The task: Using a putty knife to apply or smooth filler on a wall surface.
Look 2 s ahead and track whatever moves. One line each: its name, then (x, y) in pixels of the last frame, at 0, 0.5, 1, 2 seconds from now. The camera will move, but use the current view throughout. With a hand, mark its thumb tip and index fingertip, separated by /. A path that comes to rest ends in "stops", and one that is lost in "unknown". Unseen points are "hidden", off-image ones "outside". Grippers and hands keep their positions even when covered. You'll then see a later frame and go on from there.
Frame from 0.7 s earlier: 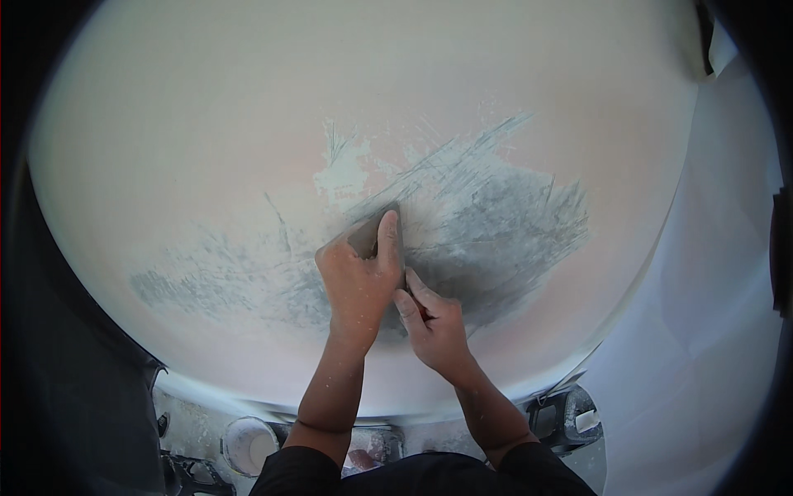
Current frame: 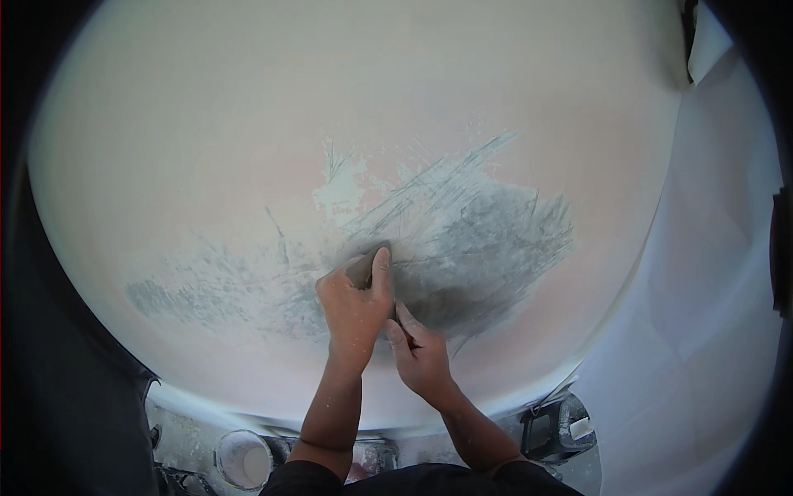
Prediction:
metal putty knife: (384, 285) (386, 279) (419, 289) (420, 245)
left hand: (382, 241)/(377, 266) (384, 244)/(375, 268) (422, 298)/(419, 315) (409, 250)/(428, 278)
right hand: (388, 321)/(394, 298) (391, 320)/(397, 294) (420, 333)/(433, 297) (425, 303)/(423, 263)

